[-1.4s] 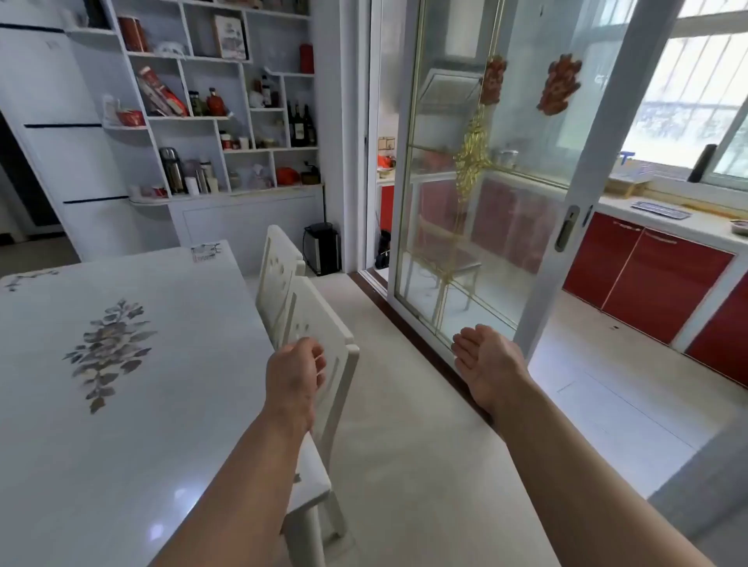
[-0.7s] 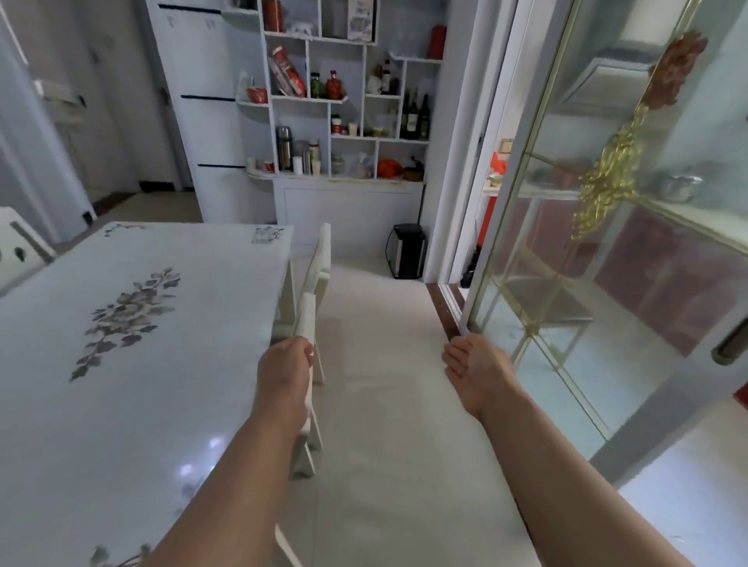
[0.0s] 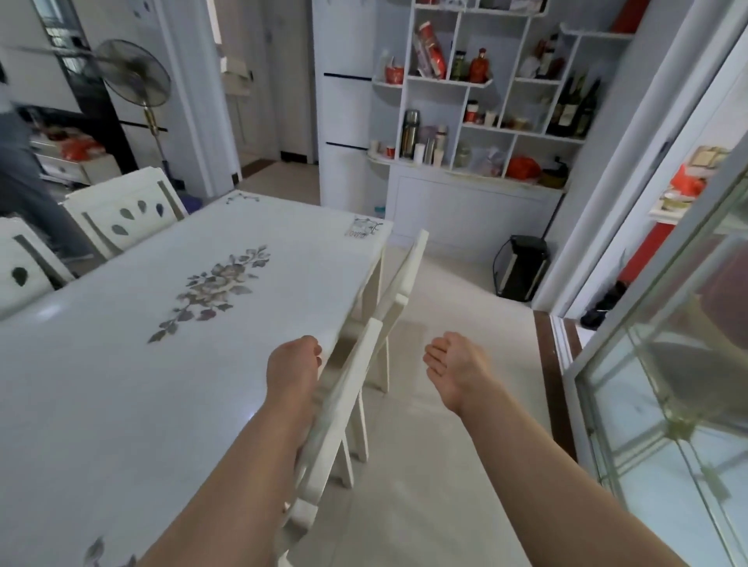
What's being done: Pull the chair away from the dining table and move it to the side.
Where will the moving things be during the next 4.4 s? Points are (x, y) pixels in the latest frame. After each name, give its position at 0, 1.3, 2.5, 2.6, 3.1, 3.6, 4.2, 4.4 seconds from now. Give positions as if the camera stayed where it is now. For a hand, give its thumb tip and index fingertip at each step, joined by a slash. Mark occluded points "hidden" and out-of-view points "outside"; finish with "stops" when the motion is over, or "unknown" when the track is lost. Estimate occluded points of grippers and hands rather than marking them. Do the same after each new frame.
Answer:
left hand: (313, 346)/(319, 353) (286, 485)/(290, 517) (397, 287)/(392, 297) (394, 291)/(385, 307) (390, 305)/(386, 318) (392, 308)/(391, 317) stops
right hand: (442, 340)/(425, 343) (338, 366)/(345, 374) (423, 245)/(425, 261) (420, 242)/(422, 259) (405, 251)/(405, 256) (405, 257)/(406, 256) (402, 251)/(405, 251) (407, 256)/(408, 253)

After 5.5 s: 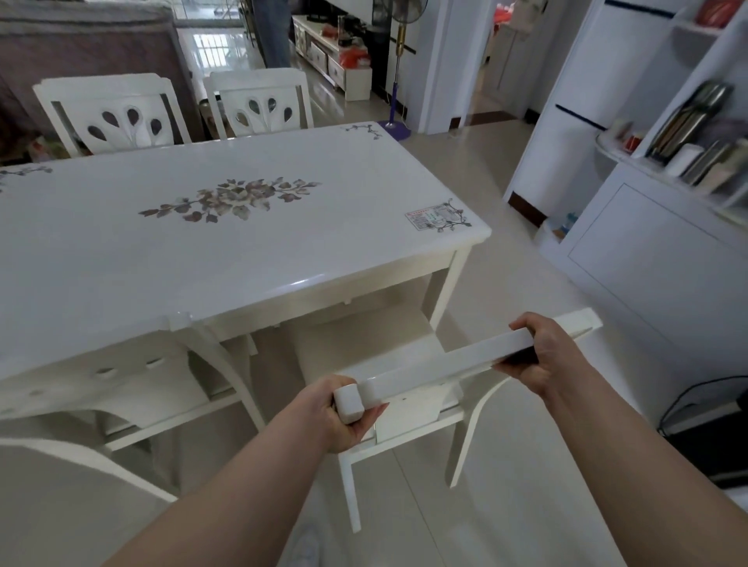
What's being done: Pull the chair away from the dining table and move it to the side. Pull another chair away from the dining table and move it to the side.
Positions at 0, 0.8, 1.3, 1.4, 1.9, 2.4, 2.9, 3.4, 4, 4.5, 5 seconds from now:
white wooden dining chair: (407, 392) (484, 455) (475, 483) (474, 486) (474, 504) (495, 525) (509, 543) (512, 553) (444, 444) stops
left hand: (377, 393)/(377, 402) (494, 481)/(488, 484) (478, 530)/(474, 532) (475, 543)/(472, 544) outside outside outside outside outside (367, 550)/(374, 553) outside
right hand: (507, 328)/(512, 329) (655, 429)/(663, 432) (664, 499)/(676, 504) (663, 514)/(675, 519) outside outside outside outside outside outside (122, 411)/(130, 418)

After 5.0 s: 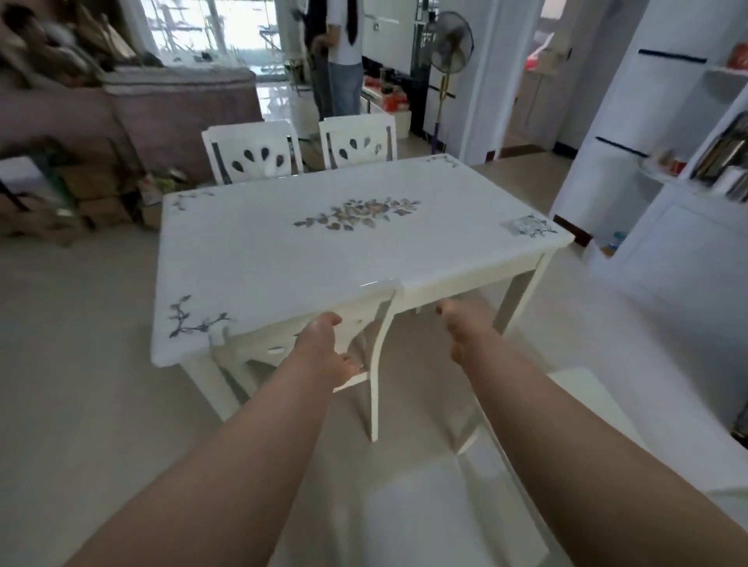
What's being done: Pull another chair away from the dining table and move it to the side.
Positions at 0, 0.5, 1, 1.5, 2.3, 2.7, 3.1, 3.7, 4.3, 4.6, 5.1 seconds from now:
white wooden dining chair: (327, 339) (327, 339) (327, 339) (304, 355) (314, 351) (305, 363) (332, 402) (380, 515) outside outside outside
left hand: (346, 320)/(340, 332) (221, 328)/(229, 347) (221, 323)/(230, 342) (237, 340)/(237, 343) (248, 342)/(249, 344) (238, 331)/(248, 337) (262, 378)/(279, 386) (299, 515)/(320, 513) outside outside outside
right hand: (443, 312)/(443, 318) (337, 298)/(347, 305) (329, 286)/(334, 298) (329, 294)/(333, 299) (334, 295)/(335, 294) (343, 294)/(341, 294) (385, 341)/(386, 342) (478, 495)/(481, 496) outside outside outside

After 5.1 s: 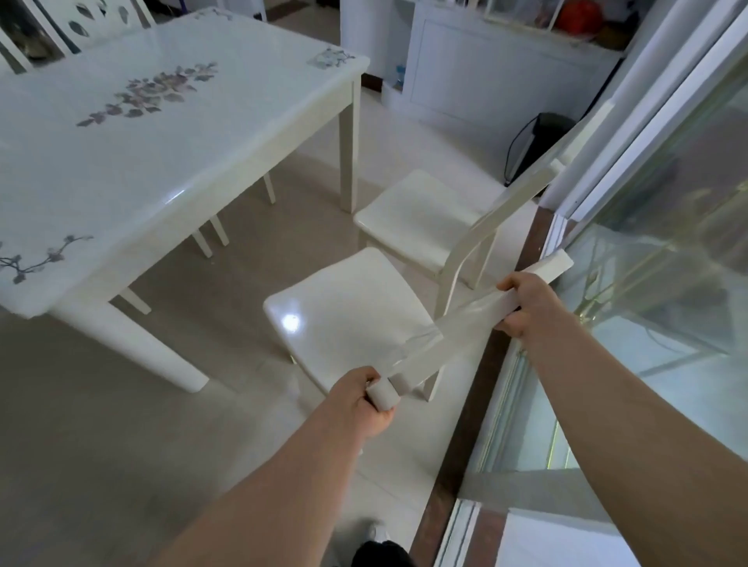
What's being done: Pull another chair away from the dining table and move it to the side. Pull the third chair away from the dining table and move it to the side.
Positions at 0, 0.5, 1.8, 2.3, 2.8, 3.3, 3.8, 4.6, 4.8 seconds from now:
white wooden dining chair: (386, 333) (407, 344) (372, 325) stops
left hand: (391, 383)/(389, 375) (404, 402)/(396, 396) (383, 318)/(372, 330) (89, 317)/(122, 312) outside outside outside outside outside
right hand: (497, 297)/(496, 285) (514, 318)/(517, 303) (490, 256)/(493, 261) (252, 243)/(256, 243) outside outside outside outside outside

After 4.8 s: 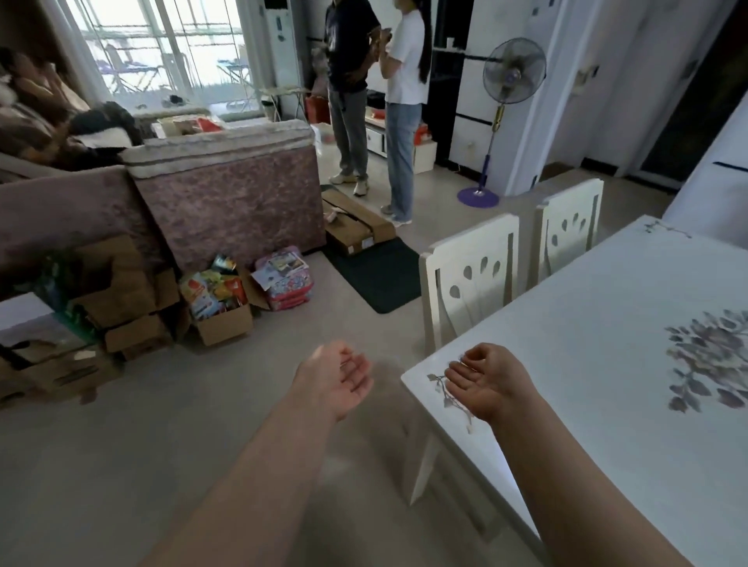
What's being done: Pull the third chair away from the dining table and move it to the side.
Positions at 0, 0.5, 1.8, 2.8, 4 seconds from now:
left hand: (355, 353)/(362, 352) (395, 246)/(397, 253) (466, 204)/(456, 201) (506, 230)/(503, 230) (521, 225)/(513, 233)
right hand: (466, 361)/(455, 363) (467, 269)/(460, 276) (486, 235)/(490, 233) (502, 236)/(505, 235) (469, 253)/(467, 261)

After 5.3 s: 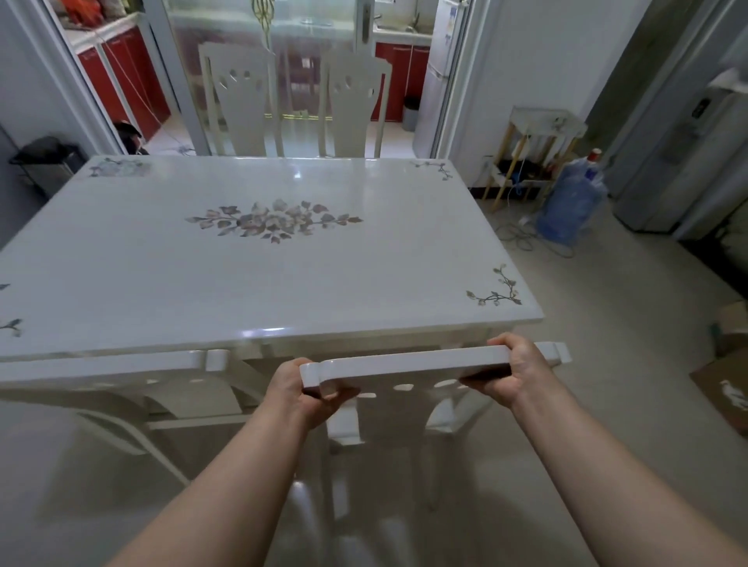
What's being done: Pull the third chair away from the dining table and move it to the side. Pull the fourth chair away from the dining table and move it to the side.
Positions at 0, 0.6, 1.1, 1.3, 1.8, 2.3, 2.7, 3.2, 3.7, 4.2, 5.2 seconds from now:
white wooden dining chair: (403, 409) (436, 553) outside outside outside outside outside (416, 528) stops
white wooden dining chair: (164, 397) (164, 397) (164, 397) (164, 397) (164, 397) (164, 397) (164, 397) (164, 397) (164, 397) (164, 397) (137, 396)
left hand: (322, 379)/(342, 374) (329, 537)/(365, 526) outside outside outside outside outside outside outside outside outside
right hand: (483, 347)/(482, 346) (575, 506)/(574, 511) outside outside outside outside outside outside outside outside (138, 335)/(139, 347)

